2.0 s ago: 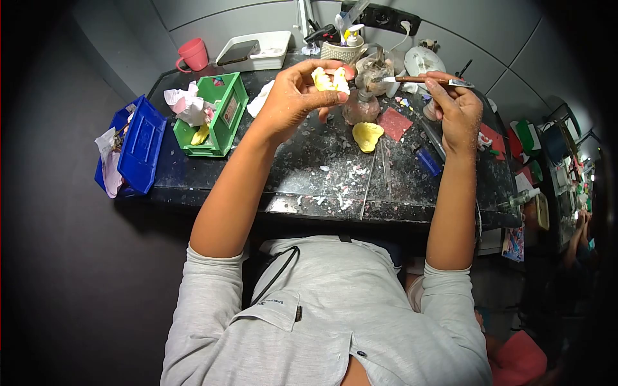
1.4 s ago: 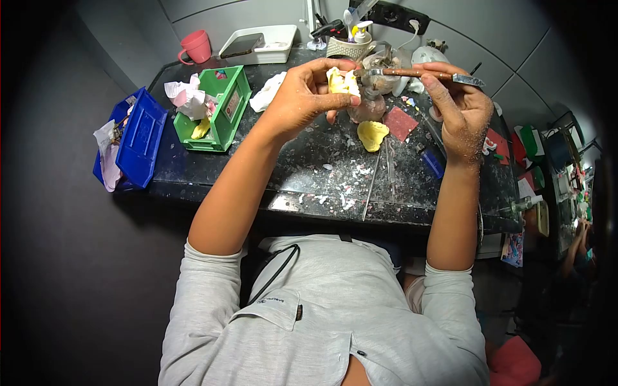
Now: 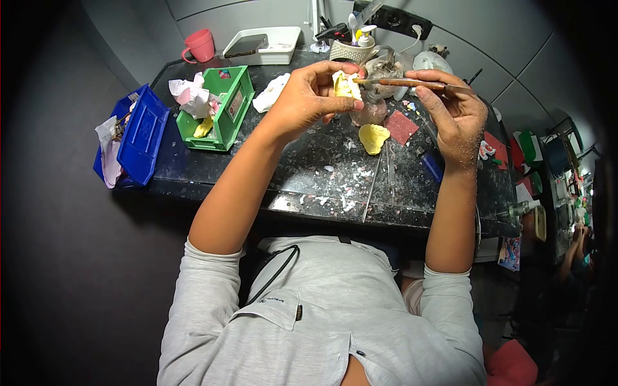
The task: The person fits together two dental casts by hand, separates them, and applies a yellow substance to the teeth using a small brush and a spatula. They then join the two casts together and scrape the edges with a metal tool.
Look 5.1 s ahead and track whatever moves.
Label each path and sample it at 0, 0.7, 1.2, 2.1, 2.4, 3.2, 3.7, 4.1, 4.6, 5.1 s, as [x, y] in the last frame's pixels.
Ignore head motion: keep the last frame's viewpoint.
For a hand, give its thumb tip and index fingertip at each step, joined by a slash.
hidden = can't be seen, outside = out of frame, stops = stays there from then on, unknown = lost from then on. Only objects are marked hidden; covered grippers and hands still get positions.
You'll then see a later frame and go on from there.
yellow horseshoe-shaped lower dental cast: [347, 86] [317, 63] [326, 69] [339, 81] [345, 87] [346, 89] [346, 89] [321, 64] [311, 61] [315, 62]
wooden-handled metal wax spatula: [413, 84] [405, 73] [419, 80] [427, 91] [421, 83] [414, 85] [413, 85] [416, 75] [403, 75] [428, 89]
left hand: [360, 107]/[358, 75] [331, 76]/[330, 54] [340, 84]/[338, 60] [351, 101]/[351, 74] [356, 110]/[356, 79] [355, 110]/[357, 80] [358, 111]/[360, 78] [316, 55]/[336, 62] [289, 45]/[328, 58] [294, 46]/[325, 59]
right hand: [423, 89]/[421, 73] [413, 73]/[413, 68] [425, 81]/[422, 78] [435, 91]/[433, 88] [434, 86]/[430, 80] [424, 90]/[423, 76] [426, 91]/[423, 76] [426, 81]/[426, 74] [412, 79]/[411, 75] [435, 89]/[433, 87]

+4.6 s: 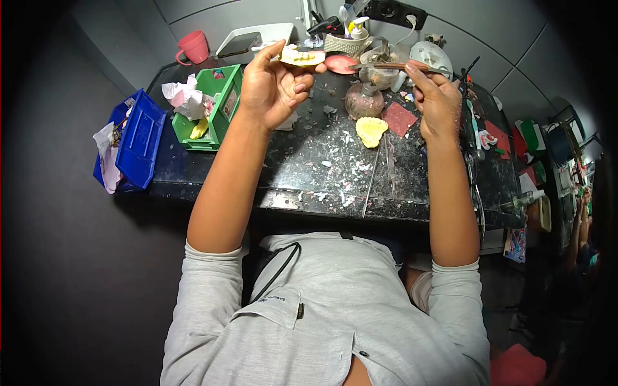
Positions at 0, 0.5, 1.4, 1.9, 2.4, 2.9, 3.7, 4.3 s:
yellow horseshoe-shaped lower dental cast: [302, 56] [306, 57] [312, 62] [326, 66] [327, 70] [288, 64] [309, 62] [341, 90]
yellow upper dental cast with solid palate: [371, 131] [371, 131] [371, 131] [371, 131] [371, 131] [371, 131] [402, 107] [376, 88]
wooden-handled metal wax spatula: [398, 66] [425, 78] [408, 70] [412, 100] [407, 110] [405, 137] hidden hidden
left hand: [278, 42]/[319, 52] [284, 42]/[316, 53] [294, 43]/[315, 51] [306, 51]/[327, 53] [307, 47]/[336, 56] [259, 43]/[312, 59] [332, 72]/[338, 68] [325, 75]/[350, 75]
right hand: [407, 69]/[406, 65] [432, 78]/[430, 77] [416, 74]/[416, 65] [421, 86]/[422, 92] [412, 94]/[416, 97] [406, 111]/[413, 115] [406, 95]/[392, 99] [369, 118]/[387, 72]

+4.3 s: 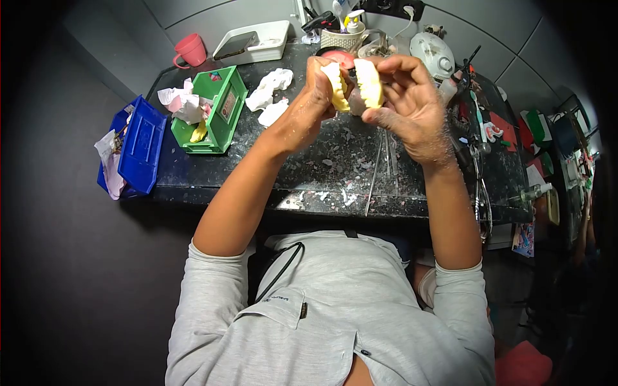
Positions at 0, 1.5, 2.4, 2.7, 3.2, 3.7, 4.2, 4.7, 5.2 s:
yellow horseshoe-shaped lower dental cast: [336, 87] [336, 85] [341, 94] [337, 92] [336, 91] [338, 99] [305, 85] [305, 94] [296, 59]
yellow upper dental cast with solid palate: [369, 83] [349, 84] [343, 78] [337, 74] [337, 75] [355, 81] [338, 165] [337, 163] [343, 156]
left hand: [317, 72]/[345, 71] [311, 55]/[352, 68] [296, 64]/[384, 90] [288, 63]/[385, 89] [291, 62]/[391, 96] [295, 58]/[381, 92] [262, 36]/[332, 86] [262, 38]/[336, 100] [311, 52]/[312, 47]
right hand: [366, 114]/[382, 65] [346, 117]/[356, 68] [339, 112]/[343, 60] [319, 124]/[324, 58] [326, 120]/[328, 60] [360, 98]/[365, 71] [342, 150]/[341, 148] [350, 148]/[355, 143] [420, 109]/[424, 108]

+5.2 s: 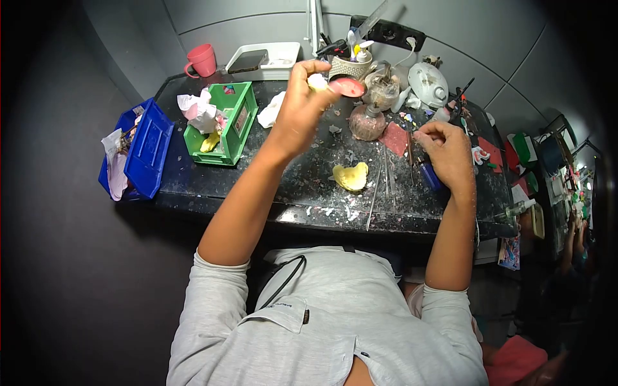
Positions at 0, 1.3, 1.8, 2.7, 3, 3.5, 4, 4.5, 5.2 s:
yellow horseshoe-shaped lower dental cast: [319, 84] [369, 136] [368, 136] [354, 209] stops
left hand: [336, 81]/[332, 74] [383, 169]/[376, 116] [384, 172]/[377, 118] [314, 152]/[376, 201] [314, 156]/[376, 202] [316, 156]/[381, 203] [316, 156]/[380, 202] [332, 164]/[379, 208] [329, 166]/[375, 190]
right hand: [419, 136]/[422, 135] [382, 142]/[375, 141] [382, 143]/[376, 142] [362, 216]/[366, 203] [361, 218]/[362, 203] [359, 221]/[359, 200] [359, 221]/[358, 201] [357, 216]/[358, 195] [354, 207]/[354, 194]

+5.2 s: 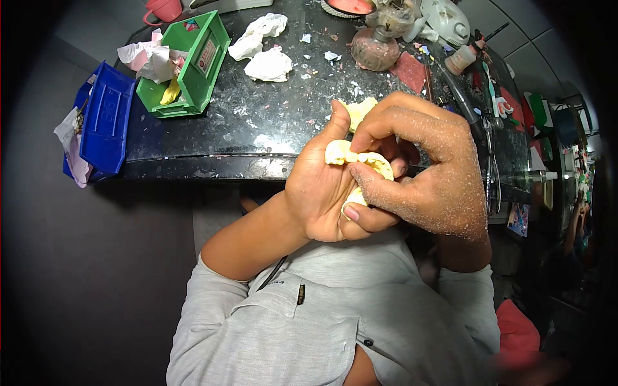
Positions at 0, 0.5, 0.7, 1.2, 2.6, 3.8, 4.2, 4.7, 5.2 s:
yellow horseshoe-shaped lower dental cast: [360, 170] [361, 171] [361, 172] [360, 173] [363, 178] [347, 165] [344, 138] [347, 136] [350, 138]
left hand: [326, 103]/[397, 142] [325, 104]/[398, 152] [328, 103]/[398, 149] [329, 103]/[399, 144] [327, 103]/[401, 166] [348, 267]/[339, 112] [391, 178]/[316, 105] [391, 172]/[326, 110] [396, 170]/[330, 112]
right hand: [366, 166]/[368, 147] [366, 168]/[367, 150] [366, 169]/[366, 149] [365, 171]/[367, 149] [370, 181]/[369, 156] [390, 166]/[389, 147] [386, 134]/[379, 120] [383, 130]/[375, 111] [390, 140]/[390, 116]

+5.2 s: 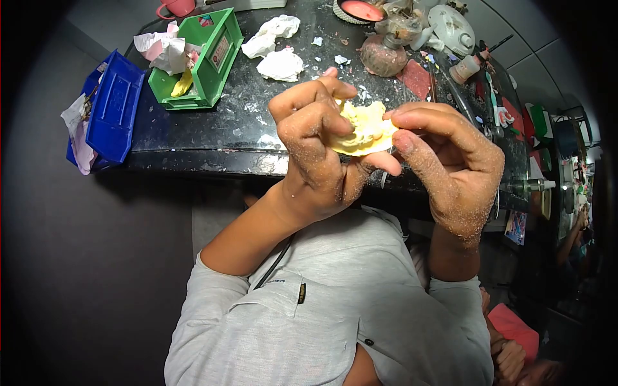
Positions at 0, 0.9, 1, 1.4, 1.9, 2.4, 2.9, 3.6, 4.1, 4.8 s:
yellow horseshoe-shaped lower dental cast: [362, 136] [355, 122] [355, 120] [352, 107] [346, 103] [344, 104] [349, 107] stops
left hand: [403, 168]/[345, 110] [390, 169]/[332, 97] [390, 169]/[328, 89] [333, 123]/[326, 68] [311, 90]/[361, 65] unknown
right hand: [399, 140]/[399, 118] [396, 139]/[398, 118] [396, 140]/[399, 119] [389, 140]/[398, 119] [374, 142]/[391, 117] [374, 144]/[390, 121] [382, 145]/[394, 121] [383, 143]/[393, 120] [380, 143]/[394, 117] [317, 234]/[344, 127]

